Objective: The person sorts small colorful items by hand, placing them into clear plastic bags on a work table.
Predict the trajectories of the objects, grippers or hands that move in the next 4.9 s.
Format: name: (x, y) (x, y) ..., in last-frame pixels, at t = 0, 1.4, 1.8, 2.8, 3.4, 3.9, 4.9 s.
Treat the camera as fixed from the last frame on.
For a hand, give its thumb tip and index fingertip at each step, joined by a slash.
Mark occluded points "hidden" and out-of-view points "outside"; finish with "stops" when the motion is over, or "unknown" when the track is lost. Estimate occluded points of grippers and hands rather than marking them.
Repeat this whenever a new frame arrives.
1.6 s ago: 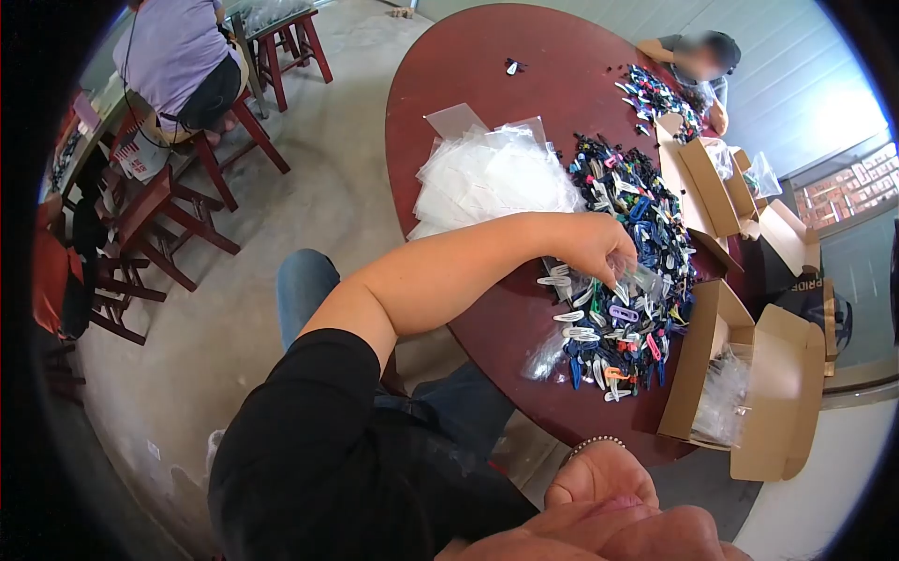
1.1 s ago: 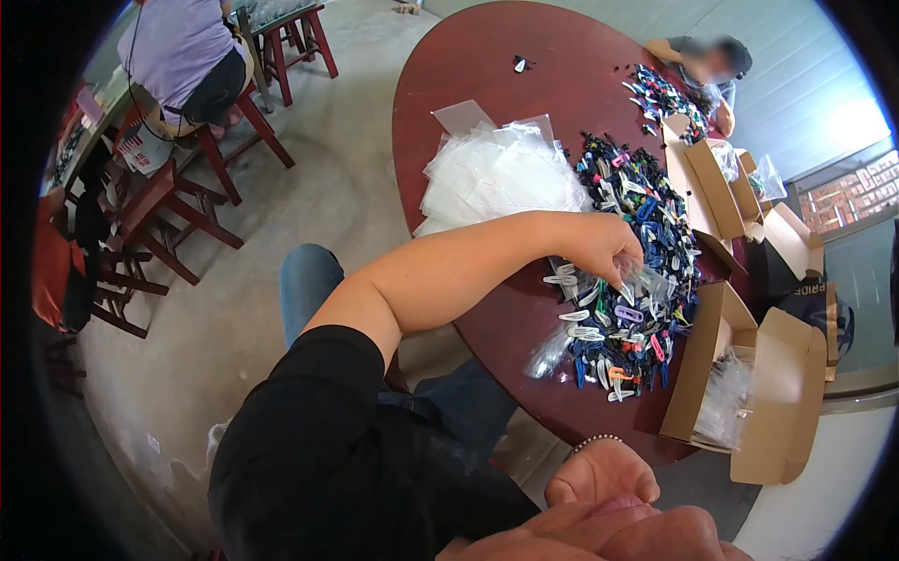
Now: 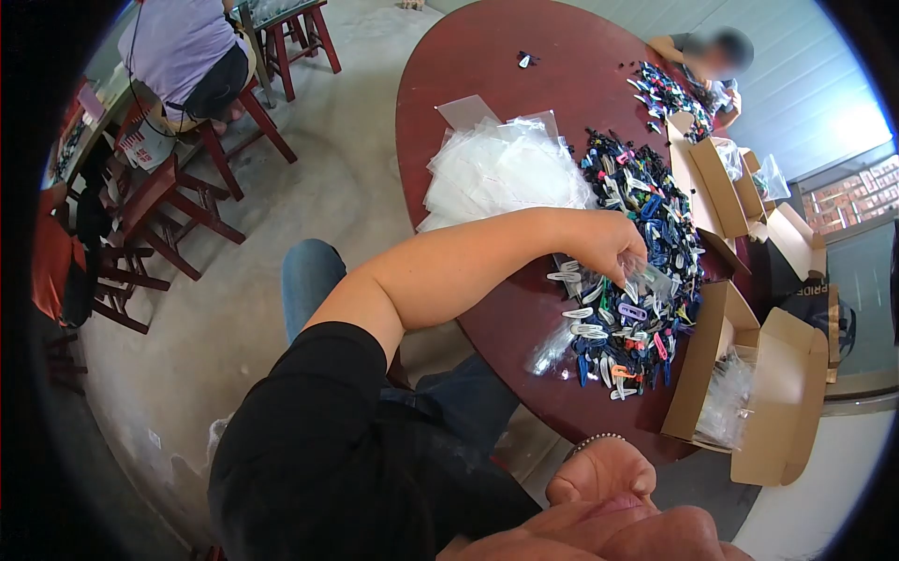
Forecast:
clear plastic bag with hair clips: (649, 283) (650, 280) (649, 273) (645, 265) (639, 260) stops

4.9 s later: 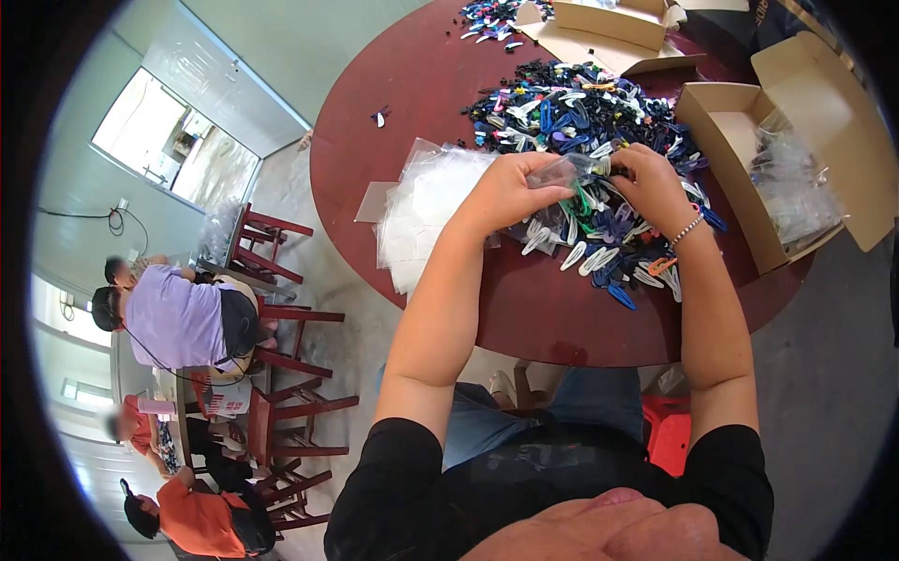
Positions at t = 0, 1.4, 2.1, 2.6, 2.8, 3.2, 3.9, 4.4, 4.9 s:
clear plastic bag with hair clips: (565, 171) (564, 174) (506, 119) hidden hidden hidden hidden hidden hidden
small black hair clip: (615, 168) (595, 169) hidden hidden hidden hidden hidden hidden hidden
left hand: (567, 197)/(568, 177) (578, 207)/(583, 179) (520, 131)/(544, 131) (527, 141)/(542, 144) (535, 144)/(544, 148) (541, 143)/(551, 149) (551, 132)/(568, 140) (560, 129)/(581, 136) (564, 133)/(582, 137)
right hand: (618, 179)/(613, 161) (597, 179)/(594, 153) (624, 161)/(621, 152) (644, 165)/(640, 144) (647, 148)/(646, 133) (627, 153)/(636, 148) (640, 179)/(630, 167) (648, 163)/(644, 146) (652, 181)/(636, 172)

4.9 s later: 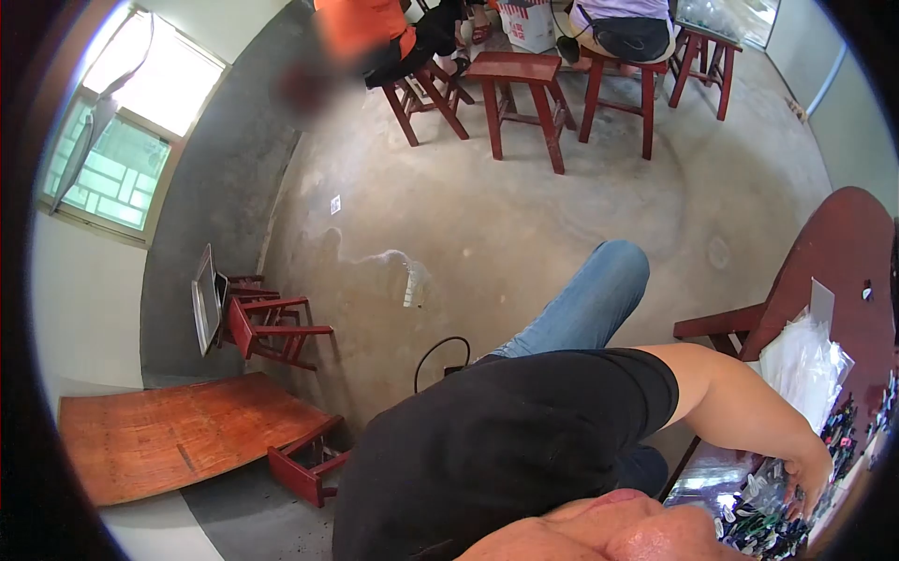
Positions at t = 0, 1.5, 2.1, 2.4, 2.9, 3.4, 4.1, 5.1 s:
white snap hair clip: hidden hidden hidden (766, 543) (772, 557) (779, 549) (832, 499) hidden
left hand: (802, 520)/(792, 525) (804, 518)/(800, 515) (803, 519)/(799, 514) (798, 522)/(795, 518) (793, 529)/(789, 527) (773, 544)/(772, 542) (819, 512)/(807, 517) (803, 521)/(797, 521)
right hand: outside/(751, 557) outside (759, 556)/(775, 553) (759, 557)/(768, 554) outside (778, 560)/(793, 555) (756, 553)/(761, 553) (772, 550)/(772, 550)

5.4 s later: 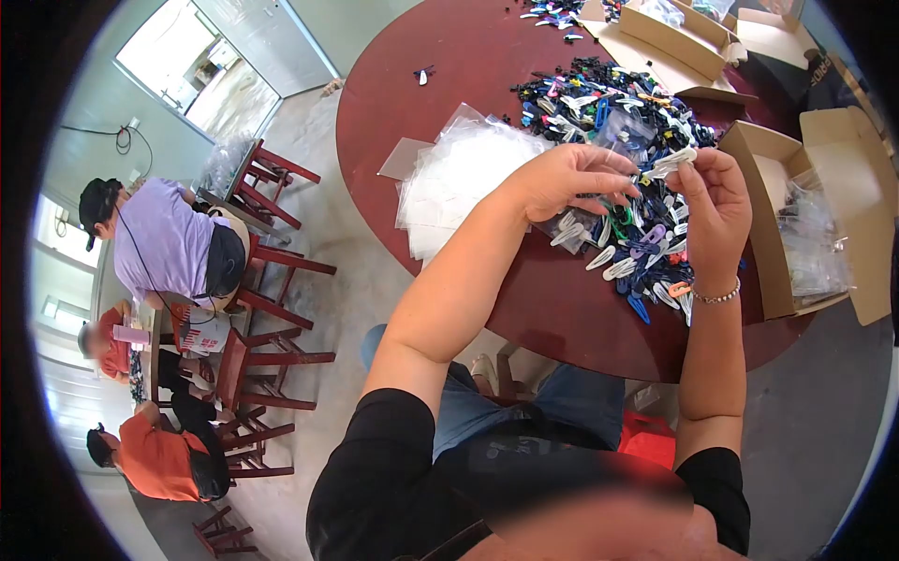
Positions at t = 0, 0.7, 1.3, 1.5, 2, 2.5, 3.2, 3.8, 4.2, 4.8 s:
clear plastic bag with hair clips: (622, 136) (632, 148) (721, 152) (778, 162) (797, 214) stops
empty clear plastic bag: hidden hidden hidden hidden hidden (530, 163) (572, 188) (622, 141) (619, 147) (619, 164)
white snap hair clip: (671, 163) (618, 175) hidden hidden hidden hidden hidden hidden hidden hidden
left hand: (625, 181)/(632, 172) (627, 204)/(645, 186) (616, 184)/(632, 169) (617, 185)/(630, 171) (619, 186)/(630, 172) (522, 91)/(531, 97) (585, 137)/(587, 135) (597, 153)/(600, 153) (605, 172)/(606, 172) (606, 188)/(611, 176)
right hand: (683, 167)/(685, 157) (669, 174)/(682, 140) (747, 152)/(745, 146) (804, 149)/(802, 144) (811, 211)/(810, 226) (719, 169)/(720, 160) (603, 166)/(599, 142) (664, 150)/(664, 137) (625, 168)/(629, 145) (631, 172)/(626, 157)

